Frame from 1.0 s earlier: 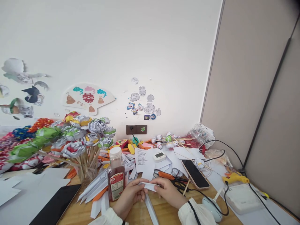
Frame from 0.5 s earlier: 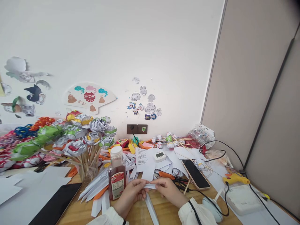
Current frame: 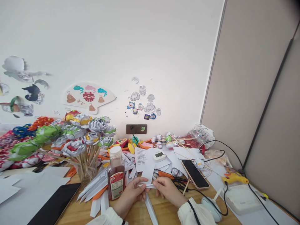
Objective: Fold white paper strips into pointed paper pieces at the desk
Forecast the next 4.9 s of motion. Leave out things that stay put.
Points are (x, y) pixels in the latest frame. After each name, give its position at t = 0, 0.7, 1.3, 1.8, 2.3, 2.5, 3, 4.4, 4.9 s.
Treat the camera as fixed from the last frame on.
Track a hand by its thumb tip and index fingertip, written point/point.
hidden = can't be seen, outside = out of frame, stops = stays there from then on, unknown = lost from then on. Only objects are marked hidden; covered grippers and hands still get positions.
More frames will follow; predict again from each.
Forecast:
left hand: (149, 184)/(148, 182) (150, 188)/(149, 184) (152, 189)/(151, 195) (152, 187)/(150, 195) (149, 184)/(150, 183) (147, 183)/(149, 184) (149, 183)/(147, 187) (148, 181)/(145, 184) (148, 184)/(146, 183)
right hand: (154, 182)/(153, 189) (153, 184)/(153, 187) (153, 187)/(153, 189) (153, 189)/(152, 190) (153, 187)/(152, 188) stops

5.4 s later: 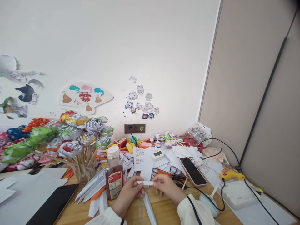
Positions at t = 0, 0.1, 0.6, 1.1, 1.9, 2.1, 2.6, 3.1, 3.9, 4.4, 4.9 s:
narrow folded white paper strip: (148, 183) (148, 183) (149, 182) (148, 182) (149, 188) (147, 192) (149, 190) stops
left hand: (146, 184)/(143, 182) (146, 184)/(143, 182) (147, 183)/(143, 182) (147, 183)/(143, 182) (151, 189)/(148, 191) (151, 188)/(149, 194) stops
right hand: (152, 183)/(152, 184) (152, 183)/(152, 184) (154, 180)/(153, 181) (155, 178)/(153, 180) (154, 181)/(152, 183) (152, 185)/(150, 186) (151, 183)/(148, 185) (150, 184)/(148, 184) (151, 186)/(153, 191) (150, 186)/(153, 190) (151, 183)/(153, 188)

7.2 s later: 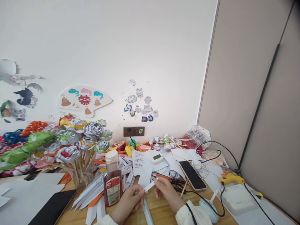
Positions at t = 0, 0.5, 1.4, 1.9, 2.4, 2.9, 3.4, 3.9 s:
narrow folded white paper strip: (149, 187) (152, 184) stops
left hand: (147, 188)/(144, 197) (149, 188)/(147, 199) (148, 189)/(146, 197) (149, 189)/(146, 197) (150, 191)/(146, 199) (149, 190)/(146, 199) (148, 189)/(146, 201) (151, 191)/(148, 203)
right hand: (154, 179)/(154, 188) (148, 187)/(150, 197) (149, 189)/(151, 195) (148, 190)/(151, 198) (148, 193)/(152, 203) (147, 192)/(151, 201) (148, 188)/(149, 199) (148, 188)/(152, 203)

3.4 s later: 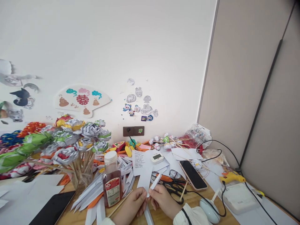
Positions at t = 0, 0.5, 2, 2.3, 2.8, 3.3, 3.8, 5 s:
narrow folded white paper strip: (154, 184) (154, 186) (152, 191) (153, 191) (153, 191) (151, 189) stops
right hand: (148, 188)/(150, 200) (148, 189)/(152, 203) (153, 182)/(156, 196) (154, 181)/(156, 195) (155, 179)/(159, 191) (156, 177)/(159, 188) stops

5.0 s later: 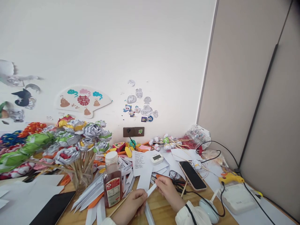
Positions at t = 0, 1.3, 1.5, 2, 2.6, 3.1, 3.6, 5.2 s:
left hand: (150, 191)/(144, 205) (151, 193)/(146, 204) (152, 193)/(146, 204) (150, 191)/(146, 200) (148, 188)/(147, 199) (149, 188)/(146, 201) (148, 188)/(145, 201) (149, 195)/(149, 198)
right hand: (154, 178)/(158, 187) (150, 186)/(152, 198) (149, 188)/(153, 199) (153, 181)/(157, 191) (158, 175)/(160, 184) stops

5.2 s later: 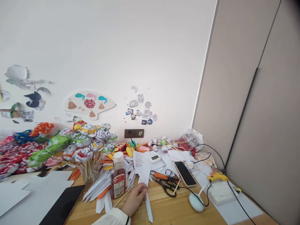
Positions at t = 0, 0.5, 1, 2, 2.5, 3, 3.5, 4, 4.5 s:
wide flat white paper strip: (144, 173) (144, 173) (144, 173) (145, 173) (145, 174) (143, 174) (143, 175) (137, 180) (141, 180)
left hand: (148, 188)/(148, 191) (148, 190)/(148, 192) (146, 190)/(148, 188) (140, 197)/(146, 184) (134, 193)/(141, 182) (138, 184)/(137, 175) (141, 182)/(139, 183) (138, 180)/(138, 178) (139, 184)/(137, 179)

